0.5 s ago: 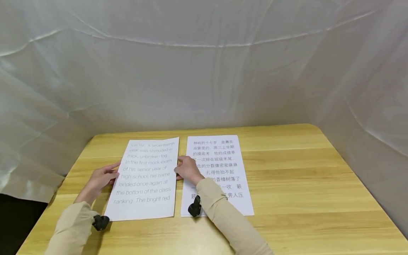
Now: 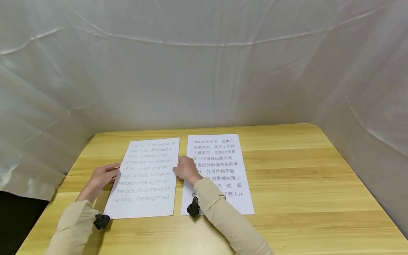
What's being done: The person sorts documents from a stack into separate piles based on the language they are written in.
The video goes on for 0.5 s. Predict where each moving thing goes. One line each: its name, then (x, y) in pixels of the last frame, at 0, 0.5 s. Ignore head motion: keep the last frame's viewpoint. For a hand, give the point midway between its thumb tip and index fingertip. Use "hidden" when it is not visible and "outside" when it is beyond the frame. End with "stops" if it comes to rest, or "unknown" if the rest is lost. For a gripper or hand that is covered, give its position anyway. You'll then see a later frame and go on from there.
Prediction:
right hand: (178, 170) (181, 161)

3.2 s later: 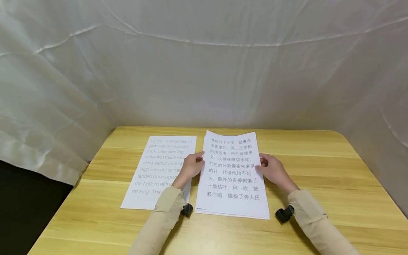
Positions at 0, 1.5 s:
white sheet with Chinese text: (232, 172) (245, 167)
left hand: (205, 157) (215, 156)
right hand: (258, 160) (275, 155)

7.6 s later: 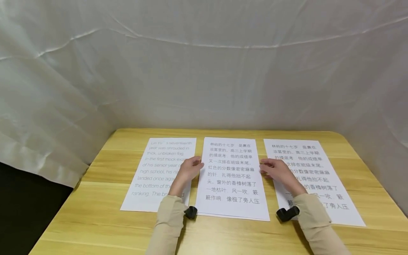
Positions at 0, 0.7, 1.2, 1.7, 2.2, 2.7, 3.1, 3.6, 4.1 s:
white sheet with Chinese text: (231, 174) (231, 175) (232, 174) (232, 171) (236, 168) (247, 164) (257, 166) (272, 167) (286, 168)
left hand: (203, 159) (202, 164) (207, 158) (205, 158) (207, 156) (216, 154) (226, 155) (241, 155) (255, 156)
right hand: (261, 164) (259, 171) (257, 163) (260, 158) (267, 157) (278, 155) (286, 156) (300, 157) unknown

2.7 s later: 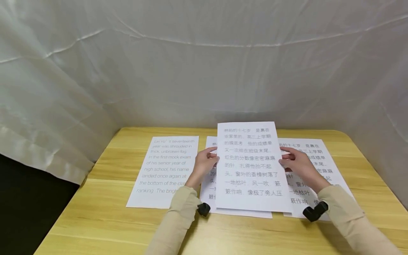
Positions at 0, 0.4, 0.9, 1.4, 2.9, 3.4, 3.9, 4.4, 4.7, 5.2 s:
white sheet with Chinese text: (250, 163) (259, 164) (274, 165) (289, 166) (309, 175) stops
left hand: (219, 152) (229, 153) (244, 153) (257, 155) (275, 162) (276, 168) (278, 165) (281, 166) (276, 166) (242, 159)
right hand: (280, 154) (289, 155) (303, 156) unknown

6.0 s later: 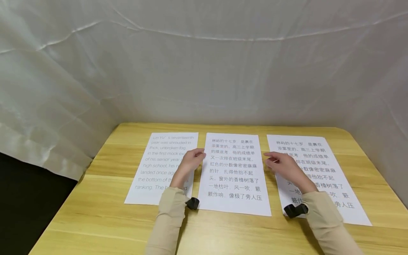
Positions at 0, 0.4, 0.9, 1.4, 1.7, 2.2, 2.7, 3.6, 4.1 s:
white sheet with Chinese text: (233, 169) (233, 169) (233, 170) (234, 171) (233, 169) (234, 162) (237, 163) (242, 166) (243, 167)
left hand: (206, 152) (206, 153) (205, 162) (208, 161) (208, 153) (205, 152) (207, 150) (211, 153) (212, 153)
right hand: (266, 158) (263, 159) (261, 164) (261, 162) (260, 159) (265, 155) (269, 153) (273, 155) (276, 156)

